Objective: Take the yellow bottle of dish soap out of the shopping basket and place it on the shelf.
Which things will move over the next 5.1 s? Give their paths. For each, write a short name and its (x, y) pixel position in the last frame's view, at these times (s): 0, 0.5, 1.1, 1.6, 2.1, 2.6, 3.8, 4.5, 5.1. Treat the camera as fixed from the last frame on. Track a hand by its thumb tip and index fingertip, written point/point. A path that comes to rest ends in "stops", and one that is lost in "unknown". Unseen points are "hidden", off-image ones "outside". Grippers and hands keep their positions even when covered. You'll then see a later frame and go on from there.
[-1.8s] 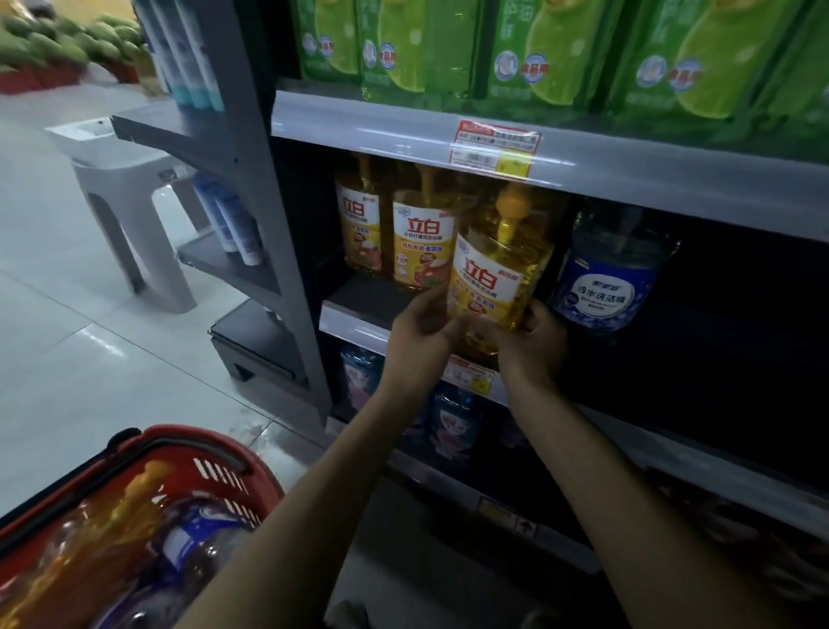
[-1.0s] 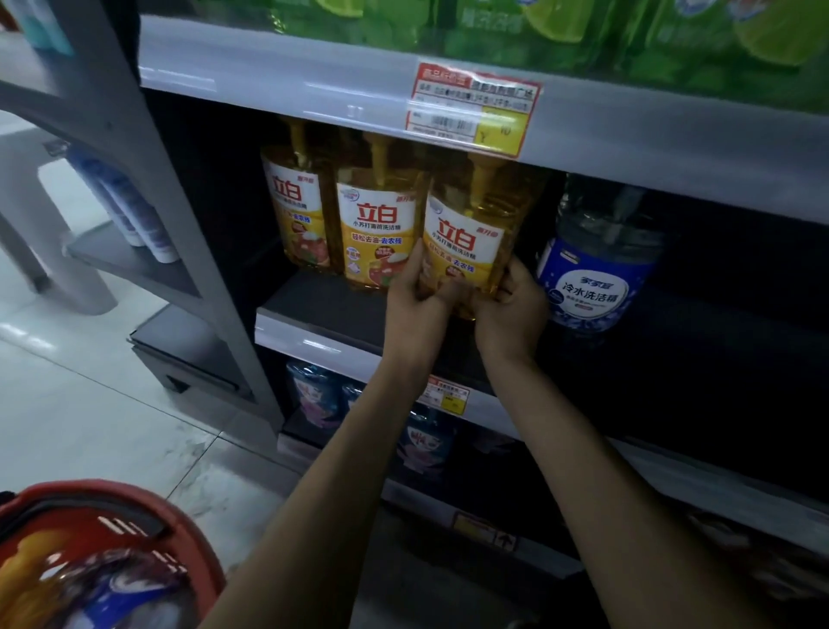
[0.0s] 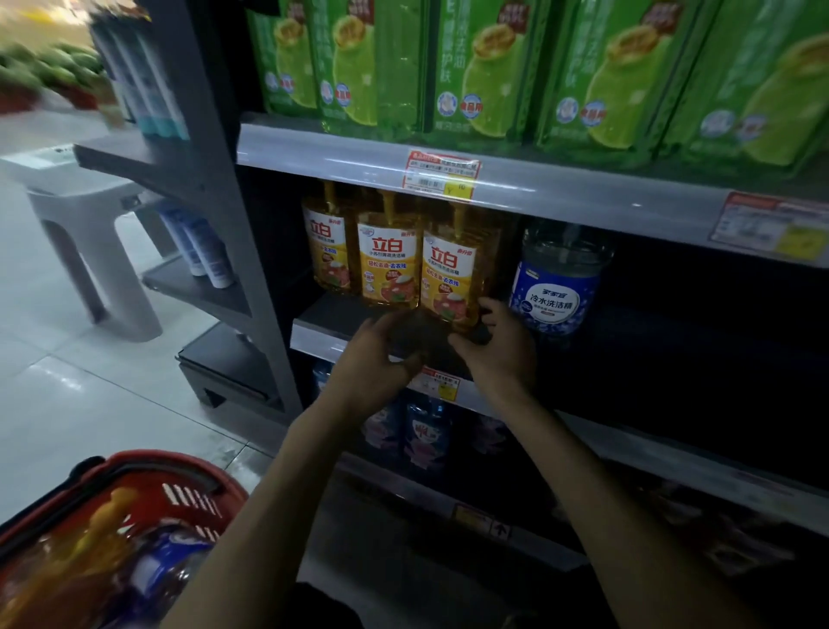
yellow dish soap pump bottle: (67, 571) (67, 571) (67, 571) (96, 570) (113, 575) (61, 573) (190, 461) (233, 443) (336, 338)
left hand: (424, 355)/(412, 309) (320, 434)/(307, 370) outside/(47, 561) outside outside/(25, 593) outside (55, 482)/(80, 485) (197, 466)/(201, 444) (341, 358)/(299, 321)
right hand: (451, 334)/(474, 299) (361, 379)/(384, 330) (61, 626)/(88, 548) outside/(158, 611) outside/(158, 625) outside/(151, 608) (86, 584)/(106, 554) (187, 518)/(191, 472) (312, 379)/(339, 348)

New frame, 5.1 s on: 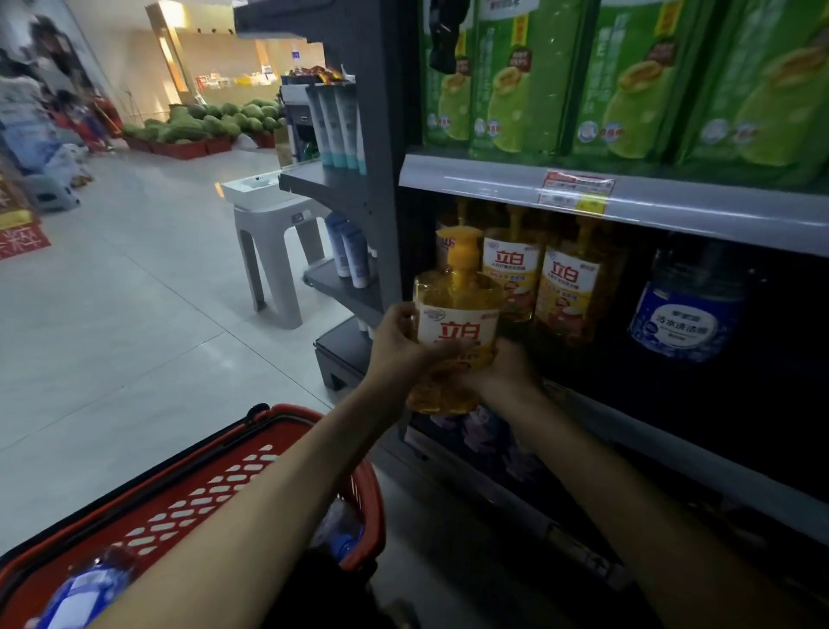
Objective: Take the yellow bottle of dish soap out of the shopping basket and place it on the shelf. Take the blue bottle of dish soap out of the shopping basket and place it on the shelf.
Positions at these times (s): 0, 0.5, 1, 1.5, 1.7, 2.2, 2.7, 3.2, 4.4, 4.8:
yellow dish soap pump bottle: (455, 335) (499, 291) (505, 286) (505, 280) (507, 278) (505, 281) stops
red shopping basket: (194, 538) (194, 538) (194, 538) (194, 538) (194, 538) (194, 538) (194, 538) (194, 538) (213, 586) (297, 562)
left hand: (463, 346)/(430, 312) (510, 308)/(483, 271) (506, 305)/(473, 271) (509, 290)/(474, 266) (507, 288)/(476, 265) (486, 307)/(471, 281) (438, 322)/(414, 284) (293, 419)/(283, 349) (136, 618)/(55, 623) (230, 566)/(180, 551)
right hand: (436, 362)/(458, 341) (487, 325)/(510, 300) (485, 319)/(513, 294) (489, 306)/(521, 286) (489, 306)/(525, 284) (491, 320)/(520, 295) (454, 353)/(488, 306) (319, 416)/(353, 346) (351, 517)/(346, 468) (464, 539)/(451, 492)

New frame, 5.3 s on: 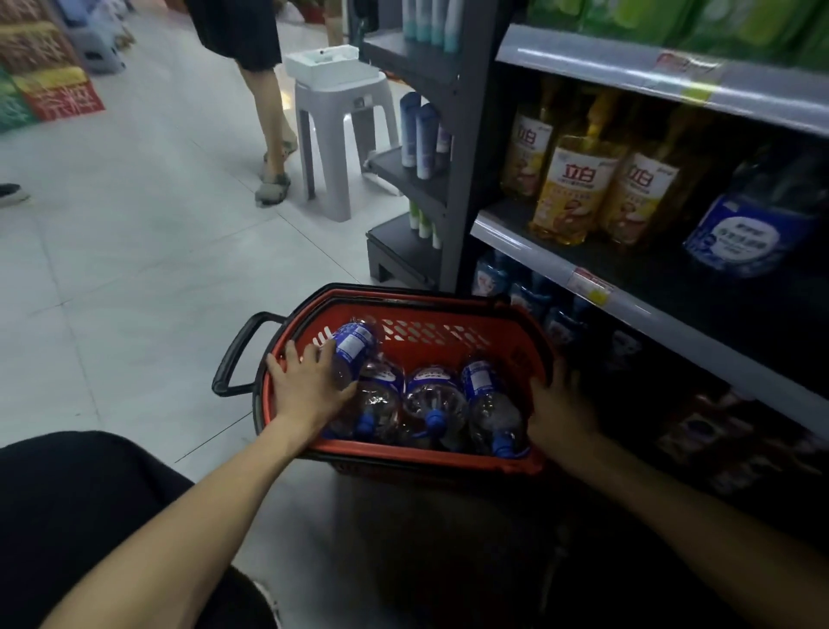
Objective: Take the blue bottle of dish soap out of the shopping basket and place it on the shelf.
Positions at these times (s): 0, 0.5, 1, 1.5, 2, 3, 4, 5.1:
blue-label dish soap pump bottle: (345, 361) (342, 357) (338, 348) (372, 352) (441, 336) (618, 332) outside outside
left hand: (360, 384)/(328, 342) (350, 391)/(332, 335) (358, 373)/(331, 334) (372, 348)/(373, 321) (437, 344)/(453, 296) (588, 354)/(574, 320) (813, 374)/(827, 323) outside
right hand: (532, 418)/(534, 376) (461, 393)/(469, 364) (426, 388)/(417, 362) (406, 371)/(394, 299) (433, 377)/(448, 329) (590, 355)/(605, 325) (784, 401)/(802, 366) outside

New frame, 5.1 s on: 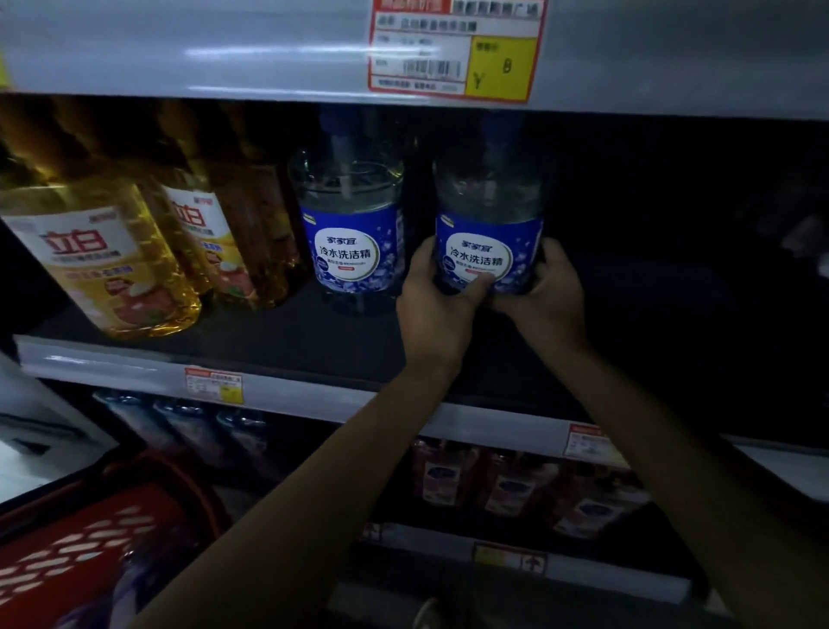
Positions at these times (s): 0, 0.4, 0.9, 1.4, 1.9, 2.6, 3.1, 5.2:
blue-label dish soap pump bottle: (487, 233) (480, 211) (474, 212) (449, 209) stops
left hand: (487, 276)/(441, 237) (483, 240)/(454, 235) (473, 267)/(435, 229) (465, 336)/(441, 279) outside/(3, 481) outside outside outside
right hand: (475, 296)/(513, 247) (476, 264)/(495, 233) (476, 273)/(512, 239) (472, 317)/(509, 261) (73, 570)/(132, 422) outside outside outside/(5, 597)

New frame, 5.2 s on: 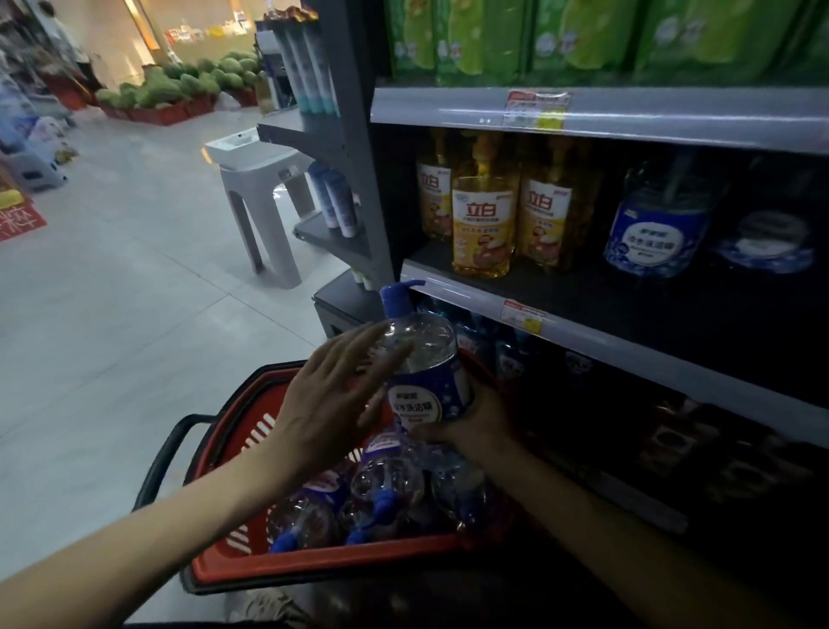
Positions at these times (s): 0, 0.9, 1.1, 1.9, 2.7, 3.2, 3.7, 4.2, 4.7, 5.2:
blue-label dish soap pump bottle: (425, 376) (525, 371) (582, 370) (778, 289) (754, 252) stops
left hand: (388, 403)/(400, 336) (514, 399)/(508, 362) (568, 399)/(564, 350) (768, 320)/(746, 268) (771, 273)/(716, 240) (726, 324)/(711, 294) (586, 385)/(578, 318) (361, 481)/(367, 420) (312, 512)/(316, 495) (307, 504)/(319, 482)
right hand: (416, 441)/(436, 384) (523, 419)/(541, 351) (567, 410)/(589, 354) (752, 333)/(820, 280) (762, 291)/(804, 247) (748, 322)/(792, 296) (624, 369)/(646, 320) (439, 462)/(440, 396) (405, 508)/(356, 455) (397, 506)/(353, 456)

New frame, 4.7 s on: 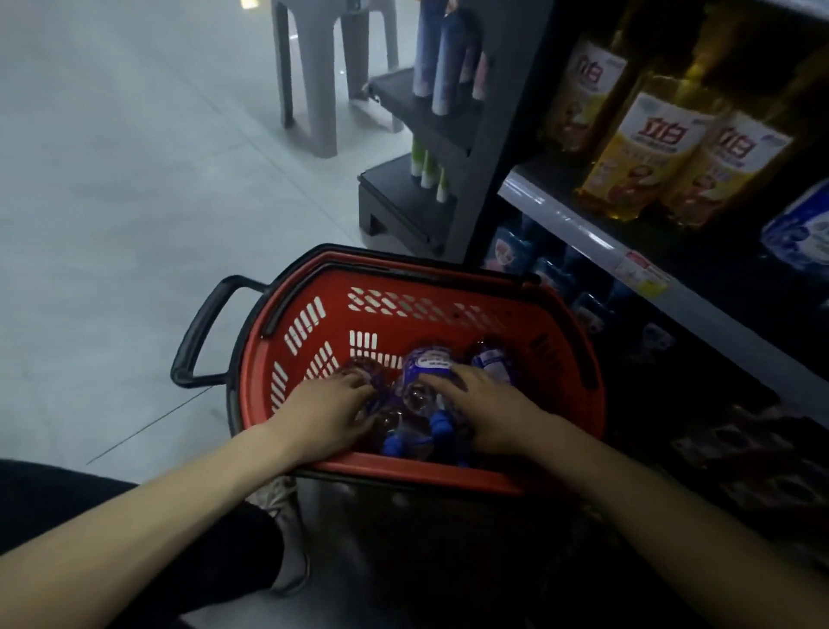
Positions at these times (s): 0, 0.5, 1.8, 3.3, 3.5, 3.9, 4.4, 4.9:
blue-label dish soap pump bottle: (427, 386) (427, 384) (458, 311) outside outside outside outside outside
left hand: (378, 418)/(373, 398) (376, 409)/(378, 386) (478, 378)/(431, 269) outside outside outside outside outside
right hand: (463, 434)/(423, 370) (446, 427)/(413, 368) (483, 248)/(464, 272) unknown

